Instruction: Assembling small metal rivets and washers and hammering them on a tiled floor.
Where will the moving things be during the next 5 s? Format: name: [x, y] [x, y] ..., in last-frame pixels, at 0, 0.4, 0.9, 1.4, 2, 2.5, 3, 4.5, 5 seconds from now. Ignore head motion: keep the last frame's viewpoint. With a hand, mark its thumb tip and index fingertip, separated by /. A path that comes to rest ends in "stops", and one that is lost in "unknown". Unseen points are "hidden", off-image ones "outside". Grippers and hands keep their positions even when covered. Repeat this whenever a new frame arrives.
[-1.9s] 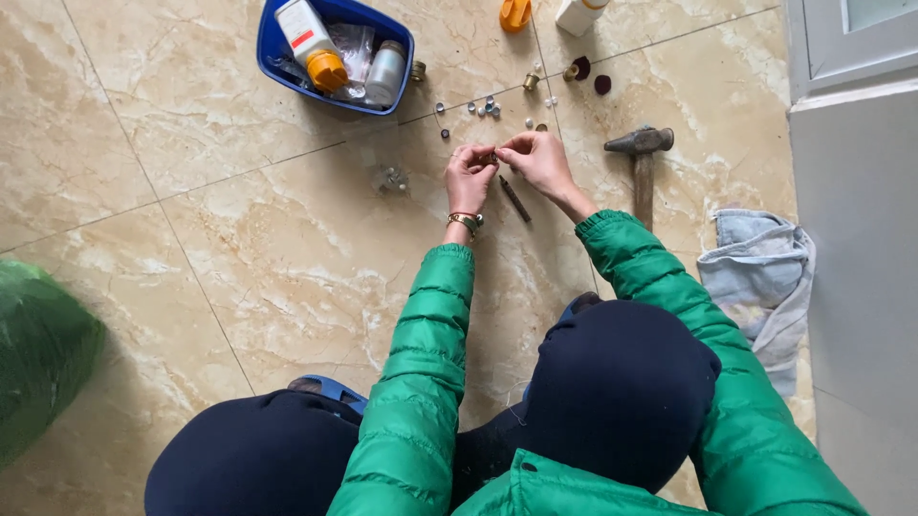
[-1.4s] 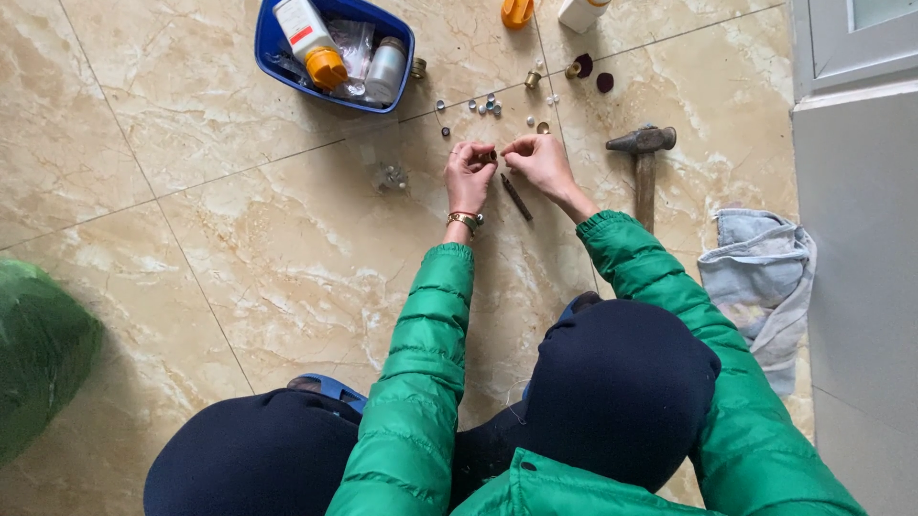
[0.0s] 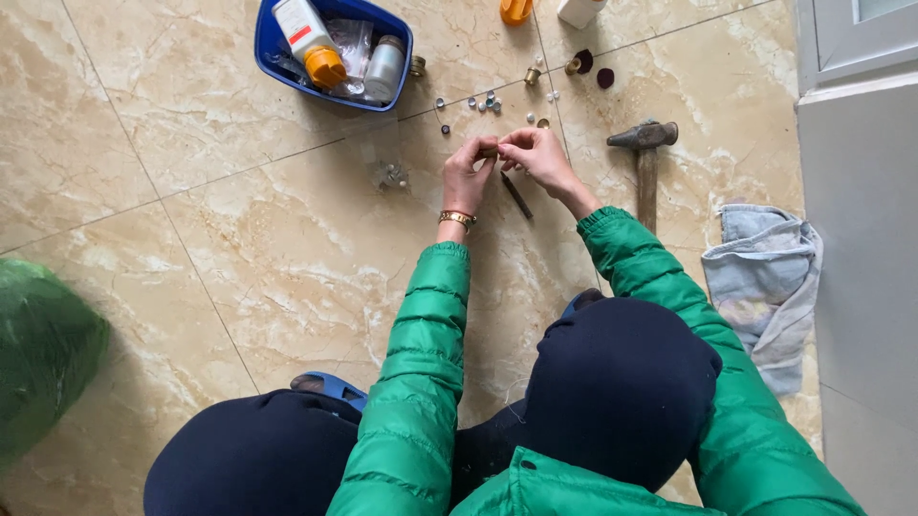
maroon fabric disc: [604, 77] [604, 77] [604, 77] [604, 77] [604, 77] [604, 77] [604, 77] [609, 76] [490, 138]
left hand: [495, 154]/[497, 145] [493, 154]/[495, 150] [475, 152]/[468, 143] [459, 130]/[453, 115] [492, 154]/[491, 136] [493, 154]/[488, 132] [492, 149]/[487, 131] [483, 141]/[484, 131] [480, 138]/[487, 136]
right hand: [500, 148]/[498, 144] [501, 151]/[499, 149] [507, 144]/[506, 138] [509, 126]/[504, 101] [502, 137]/[508, 126] [501, 134]/[503, 119] [500, 127]/[507, 127] [611, 81]/[612, 77] [496, 142]/[496, 139]

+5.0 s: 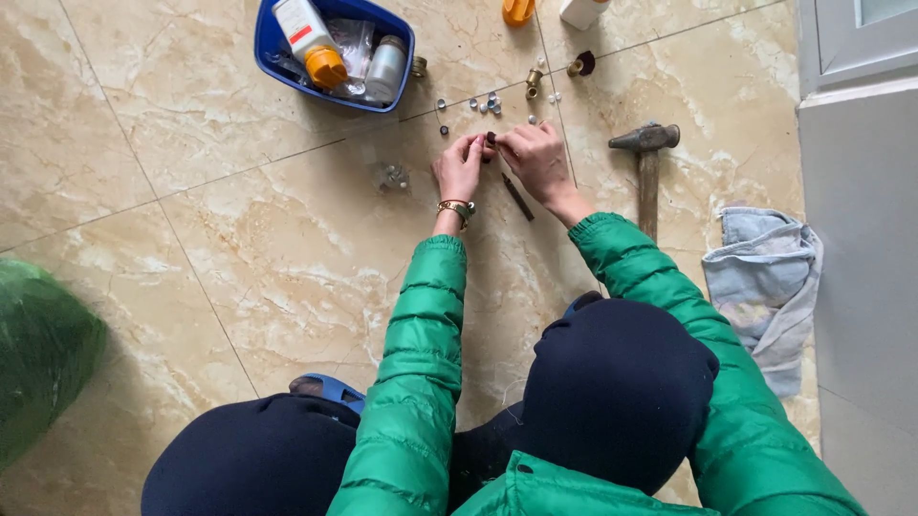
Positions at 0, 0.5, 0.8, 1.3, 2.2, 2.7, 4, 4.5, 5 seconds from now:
flanged brass cylinder: [534, 77] [534, 77] [534, 77] [534, 77] [556, 86] stops
right hand: [496, 143]/[496, 140] [516, 126]/[513, 117] [536, 110]/[534, 98] [533, 96]/[527, 74] [544, 153]/[554, 138] [546, 135]/[555, 131] [546, 157]/[555, 138] [523, 131]/[528, 125] [499, 130]/[503, 126]

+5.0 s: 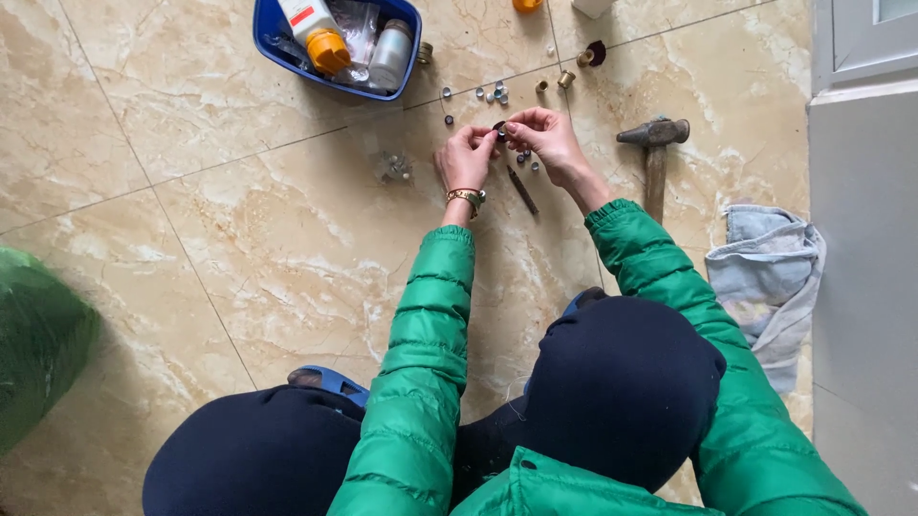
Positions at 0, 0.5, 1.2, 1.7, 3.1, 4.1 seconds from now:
right hand: [506, 124]/[510, 119] [505, 124]/[509, 120] [497, 126]/[501, 116] [494, 138]/[498, 127] [497, 144]/[495, 130] [500, 133]/[500, 129]

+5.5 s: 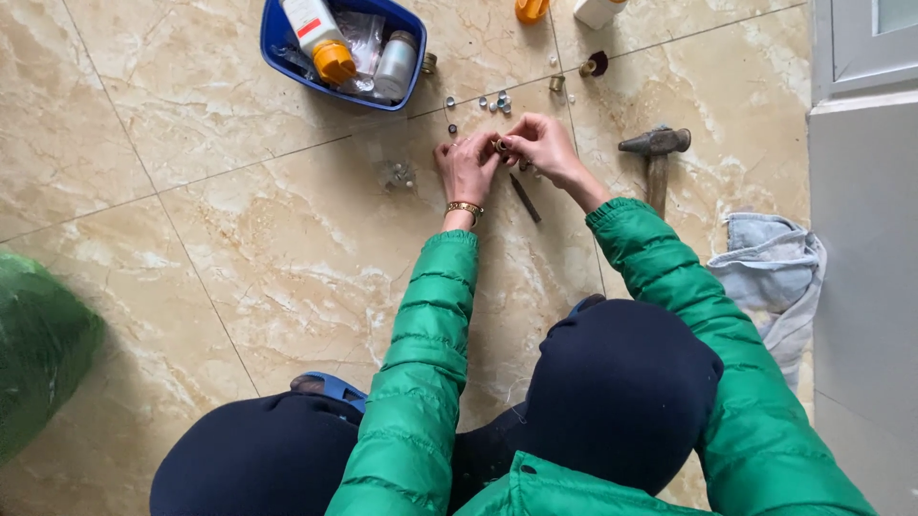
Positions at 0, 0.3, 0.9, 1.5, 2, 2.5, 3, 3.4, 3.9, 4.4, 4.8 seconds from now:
silver button back: hidden hidden hidden hidden hidden hidden hidden [513, 97] [511, 91] [506, 119] [503, 141]
right hand: [504, 140]/[506, 136] [495, 160]/[500, 142] [510, 141]/[507, 141] [496, 155]/[495, 145] [503, 149]/[506, 135] [506, 142]/[510, 132] [524, 102]/[517, 93] [516, 90]/[516, 92] [517, 85]/[520, 87] [526, 89]/[528, 88] [506, 142]/[511, 140]

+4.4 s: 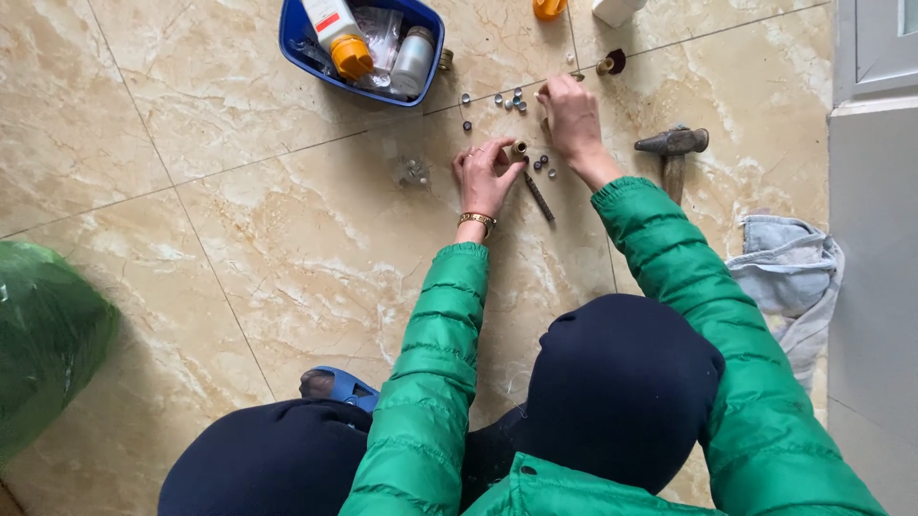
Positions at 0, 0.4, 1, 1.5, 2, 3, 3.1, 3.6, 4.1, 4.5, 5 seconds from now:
silver button back: [522, 127] [518, 149] [521, 149] [524, 148] [523, 149] stops
right hand: [543, 97]/[545, 96] [521, 150]/[526, 148] [525, 143]/[526, 147] [527, 154]/[526, 140] [529, 150]/[526, 140] [526, 144]/[527, 139] [526, 144]/[527, 139] [524, 147]/[524, 143] stops

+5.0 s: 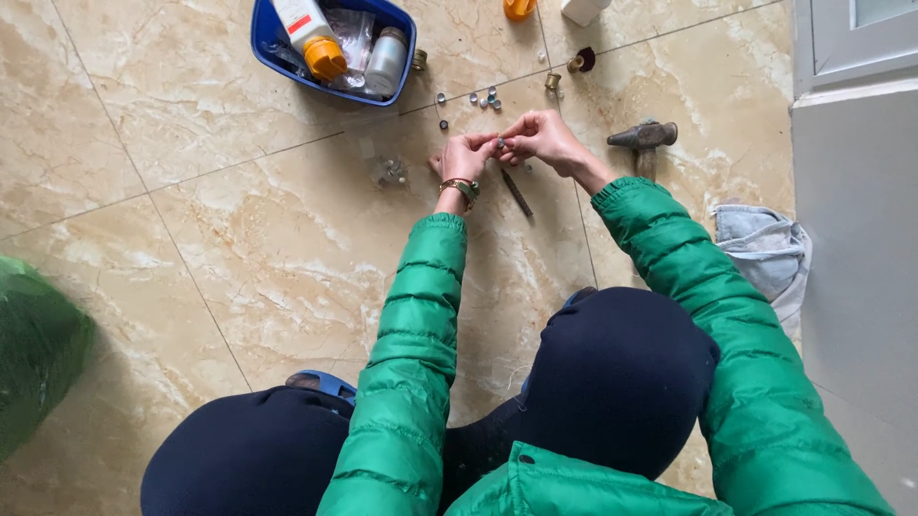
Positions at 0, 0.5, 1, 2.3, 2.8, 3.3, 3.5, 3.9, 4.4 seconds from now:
dark metal punch rod: [515, 192] [515, 192] [515, 192] [515, 192] [515, 192] [515, 192] [515, 192] [515, 192] [531, 165]
right hand: [507, 141]/[504, 133] [505, 142]/[501, 136] [508, 142]/[505, 136] [508, 142]/[506, 139] [508, 139]/[509, 136] [508, 142]/[507, 138] [507, 141]/[507, 137] [521, 152]/[522, 143] [525, 171]/[532, 165]

